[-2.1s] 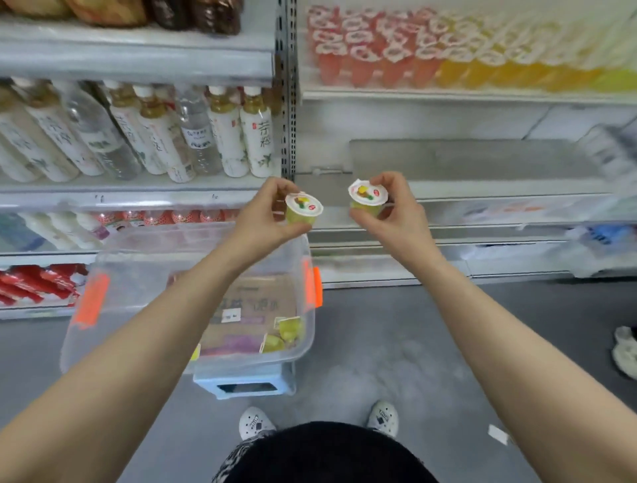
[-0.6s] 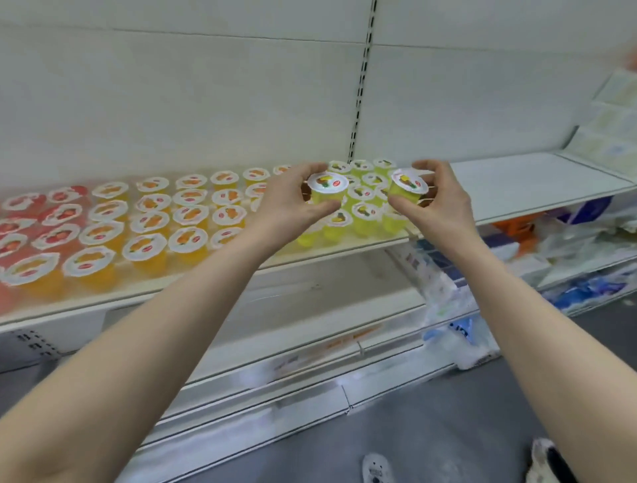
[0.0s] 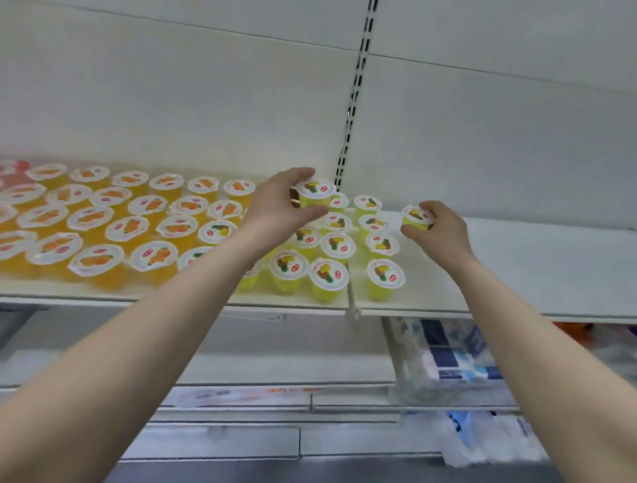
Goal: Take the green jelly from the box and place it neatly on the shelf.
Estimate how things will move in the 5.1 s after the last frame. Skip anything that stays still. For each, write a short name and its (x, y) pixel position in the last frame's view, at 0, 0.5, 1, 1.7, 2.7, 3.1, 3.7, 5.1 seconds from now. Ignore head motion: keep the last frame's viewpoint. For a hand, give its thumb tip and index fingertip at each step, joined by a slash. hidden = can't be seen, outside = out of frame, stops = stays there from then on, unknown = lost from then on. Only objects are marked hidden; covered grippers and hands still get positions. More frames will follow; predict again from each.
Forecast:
green jelly cup: (417, 219) (400, 207) stops
green jelly cup: (315, 193) (332, 184) (382, 182) (421, 223) (406, 227) stops
left hand: (327, 204)/(313, 168) (345, 196)/(330, 161) (391, 193)/(385, 166) (359, 214)/(375, 217) (346, 210)/(356, 189) (192, 237)/(197, 202) outside outside
right hand: (405, 226)/(421, 205) (390, 216)/(403, 197) (394, 212)/(397, 178) (414, 235)/(425, 215) (406, 224)/(413, 190) (264, 237)/(273, 205) outside outside

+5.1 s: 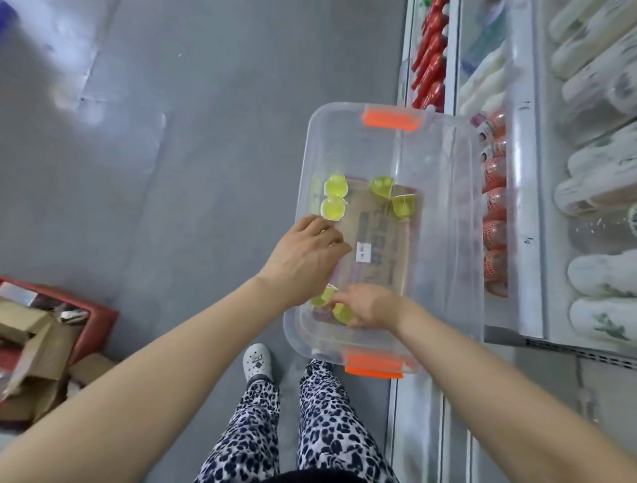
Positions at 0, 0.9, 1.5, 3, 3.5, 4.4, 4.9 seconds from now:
green jelly cup: (343, 313) (395, 238) (457, 246) hidden hidden hidden hidden
green jelly cup: (322, 297) (356, 288) (386, 280) hidden hidden hidden hidden
left hand: (327, 262)/(341, 252) (329, 291)/(334, 280) (384, 297)/(390, 260) unknown
right hand: (346, 320)/(329, 306) (395, 248)/(399, 224) (436, 254)/(459, 229) unknown

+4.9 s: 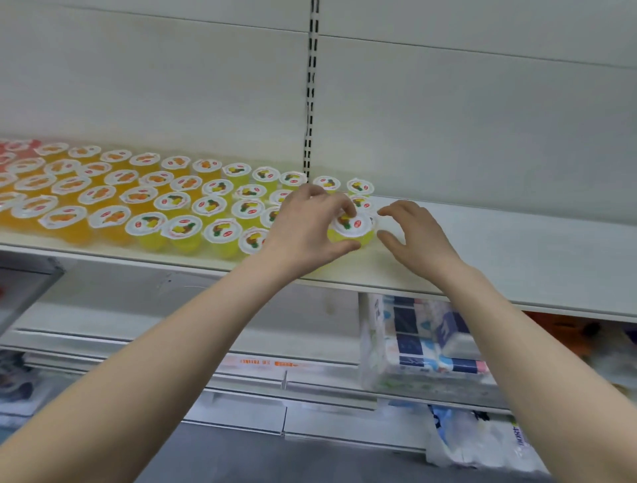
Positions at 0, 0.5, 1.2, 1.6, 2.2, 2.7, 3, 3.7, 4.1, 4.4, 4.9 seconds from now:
green jelly cup: (351, 228) (359, 247) stops
left hand: (358, 246)/(349, 215) (365, 267)/(347, 241) (286, 213)/(274, 196) (79, 237)/(69, 205) outside outside outside outside outside outside outside
right hand: (381, 233)/(381, 215) (407, 216)/(399, 203) (341, 200)/(336, 185) (164, 219)/(172, 196) outside outside outside outside outside outside outside

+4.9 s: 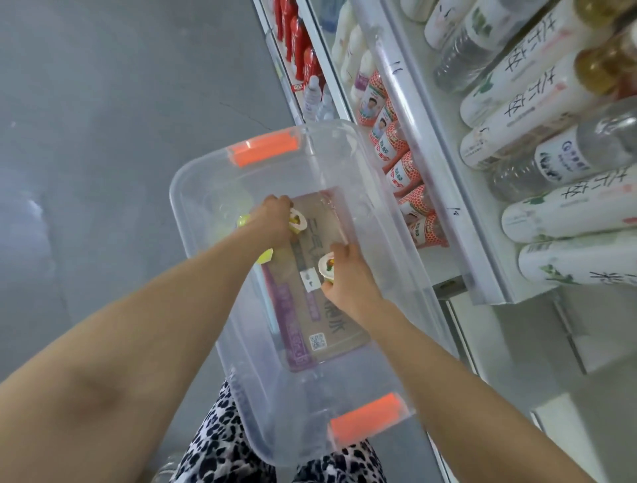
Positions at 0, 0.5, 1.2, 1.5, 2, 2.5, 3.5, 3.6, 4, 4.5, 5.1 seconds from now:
green jelly cup: (328, 267) (347, 285) outside outside hidden hidden hidden outside outside hidden hidden
green jelly cup: (296, 221) (273, 283) outside outside hidden hidden hidden hidden hidden hidden hidden
left hand: (296, 235)/(289, 204) (290, 302)/(265, 259) outside outside unknown
right hand: (326, 279)/(332, 249) (337, 323)/(346, 275) outside outside unknown

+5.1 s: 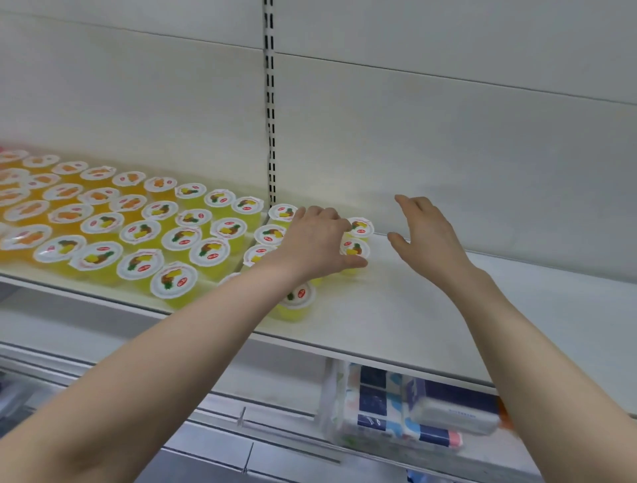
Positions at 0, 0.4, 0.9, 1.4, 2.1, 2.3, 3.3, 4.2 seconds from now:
left hand: (365, 259)/(349, 229) (258, 221)/(249, 199) outside outside outside outside outside outside
right hand: (394, 231)/(400, 196) (314, 224)/(317, 192) (34, 260)/(57, 217) outside outside outside outside outside

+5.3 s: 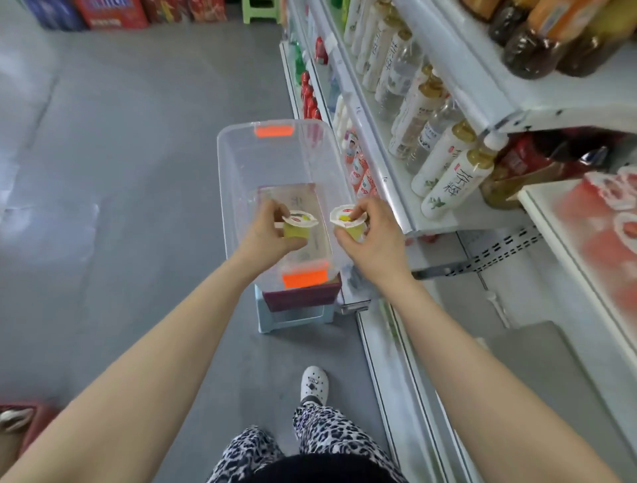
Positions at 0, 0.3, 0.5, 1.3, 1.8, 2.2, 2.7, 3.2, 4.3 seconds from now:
green jelly cup: (349, 221) (391, 297) (467, 415) hidden hidden hidden hidden hidden hidden
green jelly cup: (298, 224) (325, 285) (371, 362) outside hidden hidden hidden hidden hidden
left hand: (304, 244)/(288, 219) (330, 315)/(322, 266) (371, 412)/(379, 356) unknown
right hand: (338, 232)/(353, 220) (373, 306)/(392, 288) (442, 424)/(467, 400) unknown

